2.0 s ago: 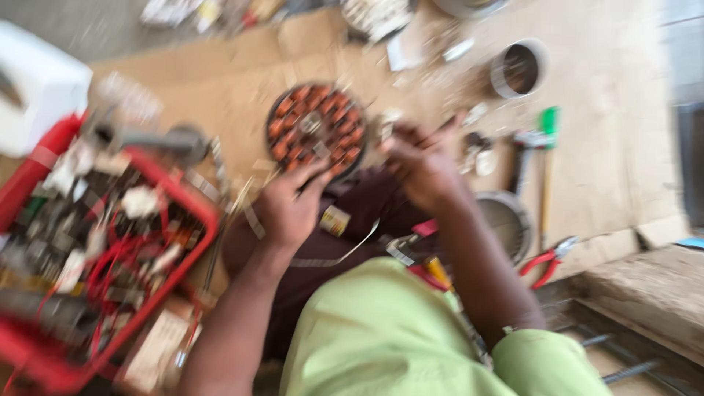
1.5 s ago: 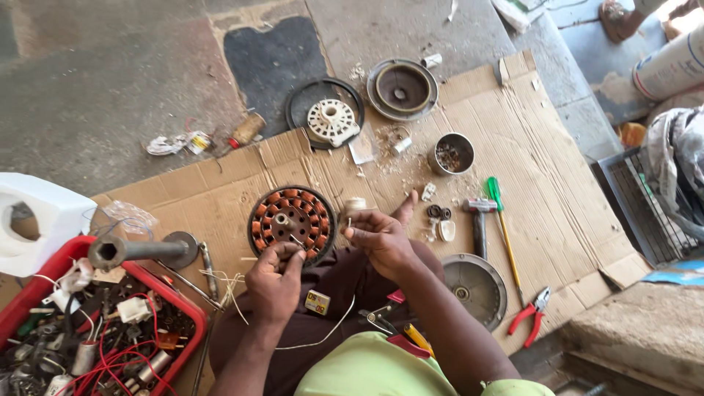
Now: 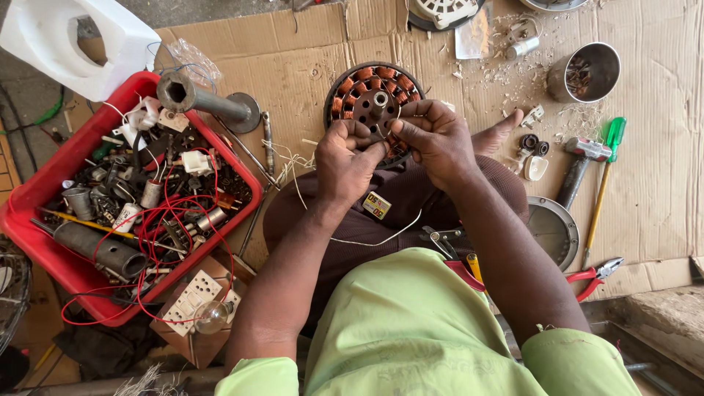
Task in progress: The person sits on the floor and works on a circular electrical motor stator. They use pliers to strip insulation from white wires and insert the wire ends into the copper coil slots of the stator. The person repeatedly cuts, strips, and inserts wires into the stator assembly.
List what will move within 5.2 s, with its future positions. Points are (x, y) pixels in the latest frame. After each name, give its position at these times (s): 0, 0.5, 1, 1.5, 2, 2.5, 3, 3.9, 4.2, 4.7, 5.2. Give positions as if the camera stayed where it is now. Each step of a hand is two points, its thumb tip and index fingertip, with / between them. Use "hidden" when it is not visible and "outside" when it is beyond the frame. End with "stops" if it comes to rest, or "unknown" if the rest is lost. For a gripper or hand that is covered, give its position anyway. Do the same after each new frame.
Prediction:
short white wire piece: (381, 131) (380, 131) (381, 133) (376, 135) (371, 136) (366, 137) (362, 136) (368, 134) (368, 129) stops
left hand: (382, 143)/(367, 134) (382, 145)/(368, 136) (383, 146)/(370, 137) (376, 141)/(367, 118) (371, 155)/(359, 148) (375, 149)/(359, 139) (372, 154)/(356, 137) (372, 152)/(359, 141) (366, 146)/(355, 136) (368, 142)/(354, 134) (369, 141)/(356, 130)
right hand: (399, 122)/(403, 113) (399, 122)/(401, 111) (398, 125)/(400, 113) (396, 121)/(400, 113) (412, 128)/(414, 118) (418, 128)/(418, 118) (418, 130)/(417, 117) (424, 128)/(422, 115) (432, 122)/(439, 116) (394, 135)/(390, 122) (371, 150)/(371, 130)

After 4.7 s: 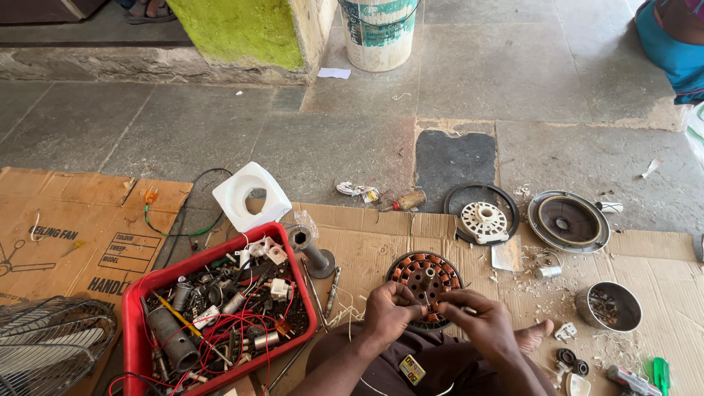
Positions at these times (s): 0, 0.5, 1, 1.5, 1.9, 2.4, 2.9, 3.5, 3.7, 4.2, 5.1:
left hand: (424, 309)/(414, 300) (425, 308)/(415, 297) (421, 304)/(420, 295) (429, 310)/(428, 301) (429, 310)/(427, 301) (430, 311)/(425, 303) (431, 311)/(425, 302) (427, 313)/(426, 303) (409, 300)/(408, 289) (328, 180)/(330, 170) (423, 320)/(418, 298)
right hand: (446, 308)/(444, 300) (426, 319)/(427, 303) (427, 316)/(428, 308) (430, 313)/(431, 305) (431, 313)/(432, 304) (431, 313)/(432, 304) (430, 313)/(432, 305) (430, 313)/(431, 305) (429, 314)/(429, 307) (431, 318)/(431, 308) (431, 312)/(434, 304)

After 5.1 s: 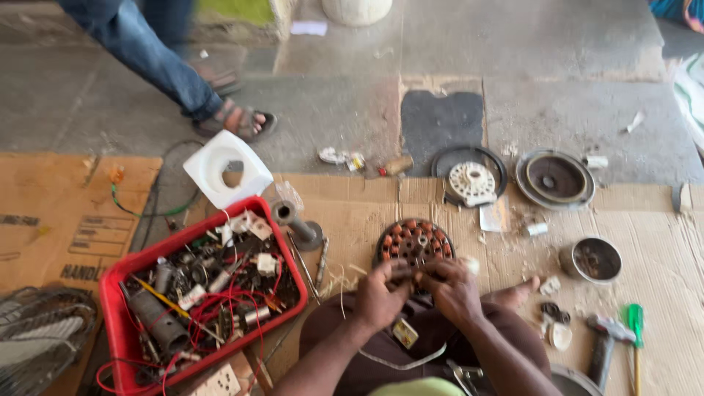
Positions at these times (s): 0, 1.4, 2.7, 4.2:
short white wire piece: hidden (431, 263) (429, 267) (421, 274)
left hand: (410, 283)/(405, 260) (420, 275)/(413, 263) (419, 276)/(408, 257) (416, 289)/(383, 268)
right hand: (419, 274)/(421, 266) (432, 263)/(438, 256) (430, 268)/(435, 260) (422, 279)/(425, 267)

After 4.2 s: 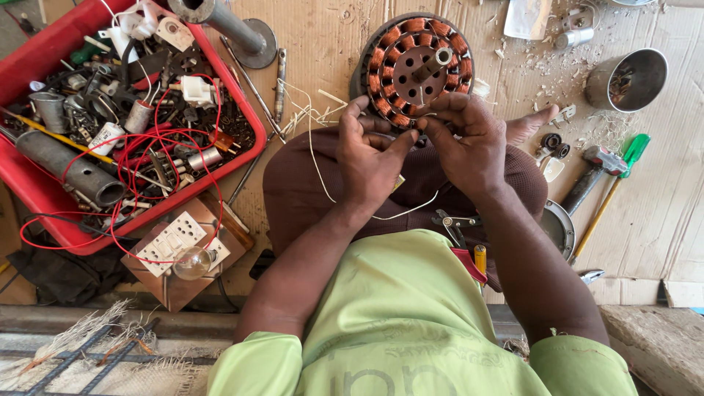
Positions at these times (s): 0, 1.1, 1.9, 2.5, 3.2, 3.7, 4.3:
short white wire piece: (425, 114) (413, 113) (414, 111) (413, 111) (403, 101) (407, 102) (412, 94)
left hand: (413, 134)/(369, 98) (410, 119)/(366, 91) (411, 117)/(369, 84) (409, 120)/(365, 85) (405, 119)/(400, 102) (401, 114)/(404, 105) (405, 118)/(403, 107)
right hand: (425, 122)/(434, 105) (418, 119)/(416, 103) (415, 120)/(416, 107) (412, 121)/(415, 105) (411, 116)/(408, 101) (411, 124)/(411, 100) (414, 115)/(414, 100)

